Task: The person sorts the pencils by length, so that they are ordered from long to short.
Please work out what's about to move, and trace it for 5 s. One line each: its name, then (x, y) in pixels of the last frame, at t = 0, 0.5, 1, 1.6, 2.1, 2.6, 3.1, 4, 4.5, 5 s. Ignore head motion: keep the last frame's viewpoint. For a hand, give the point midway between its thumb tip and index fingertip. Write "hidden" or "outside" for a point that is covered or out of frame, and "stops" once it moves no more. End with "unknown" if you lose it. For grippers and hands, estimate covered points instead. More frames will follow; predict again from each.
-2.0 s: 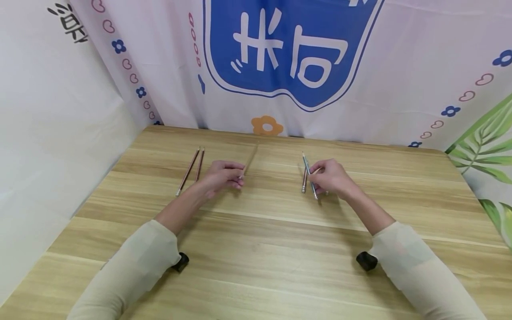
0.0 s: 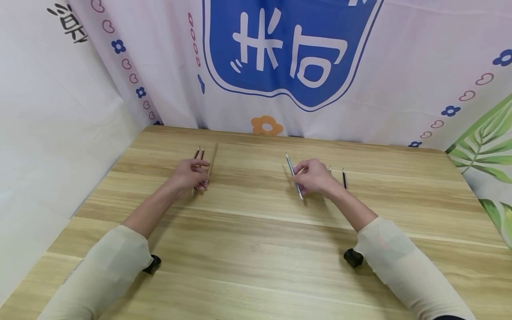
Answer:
long blue pencil: (294, 176) (292, 175) (289, 175) (283, 175) (280, 175) (271, 174) (258, 174) (246, 174) (241, 175) (237, 173)
right hand: (286, 177) (284, 177) (280, 176) (274, 175) (272, 176) (263, 176) (251, 176) (239, 175) (235, 176) (230, 173)

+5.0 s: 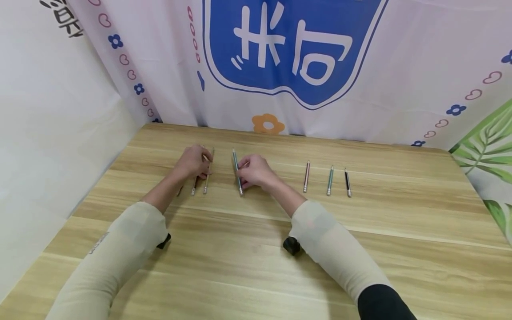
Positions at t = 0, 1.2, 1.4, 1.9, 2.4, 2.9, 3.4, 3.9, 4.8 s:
long blue pencil: (238, 172) (223, 170) (222, 170) (220, 168) (221, 169) (221, 170) stops
left hand: (203, 165) (203, 165) (203, 164) (203, 165) (205, 167) (205, 167) (204, 166) (204, 166) (221, 162)
right hand: (230, 172) (217, 168) (216, 167) (216, 163) (215, 163) (212, 166) (210, 168) (215, 169) (246, 168)

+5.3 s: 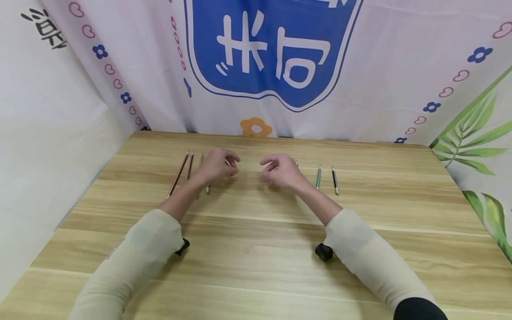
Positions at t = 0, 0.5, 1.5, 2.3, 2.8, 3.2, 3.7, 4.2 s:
short red pencil: (293, 177) (293, 177) (293, 177) (289, 174) (282, 175) (274, 173) (265, 172) (252, 170)
left hand: (231, 167) (251, 169) (286, 170) (283, 173) (280, 170) (273, 167) (264, 165) (252, 164)
right hand: (254, 170) (274, 169) (300, 169) (307, 167) stops

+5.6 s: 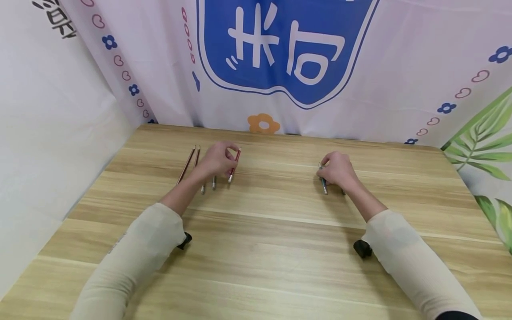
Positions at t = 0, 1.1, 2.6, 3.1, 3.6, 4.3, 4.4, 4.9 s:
short teal pencil: (323, 179) (318, 177) (302, 175) (297, 174) (291, 172) (282, 171) (279, 170) (265, 169)
right hand: (312, 169) (306, 167) (292, 166) (287, 166) (281, 163) (272, 161) (270, 160) (256, 160)

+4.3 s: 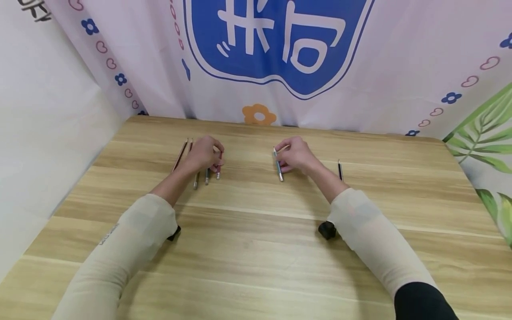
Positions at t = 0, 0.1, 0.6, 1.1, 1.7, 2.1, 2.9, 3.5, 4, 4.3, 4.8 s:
short teal pencil: (278, 165) (274, 164) (261, 163) (252, 164) (246, 164) (241, 164) (232, 165) stops
right hand: (268, 155) (265, 155) (251, 154) (243, 154) (237, 155) (232, 155) (223, 155) (221, 156) (221, 156) (221, 155) (225, 154)

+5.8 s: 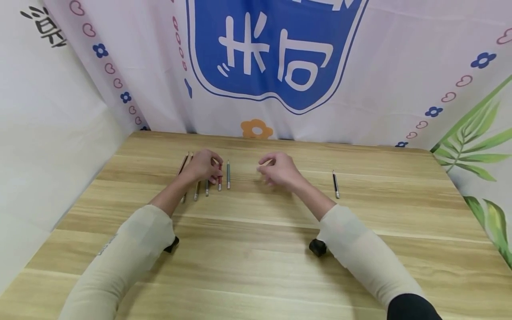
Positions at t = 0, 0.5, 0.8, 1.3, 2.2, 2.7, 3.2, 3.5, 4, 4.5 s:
short black pencil: (335, 184) (335, 184) (335, 184) (335, 184) (334, 184) (333, 183) (331, 182) (325, 181) (320, 181) (309, 180)
left hand: (216, 169) (222, 168) (225, 167) stops
right hand: (251, 167) (278, 164) (293, 164) (314, 166) (324, 174) (324, 175) (322, 172) (317, 171) (311, 170) (300, 170)

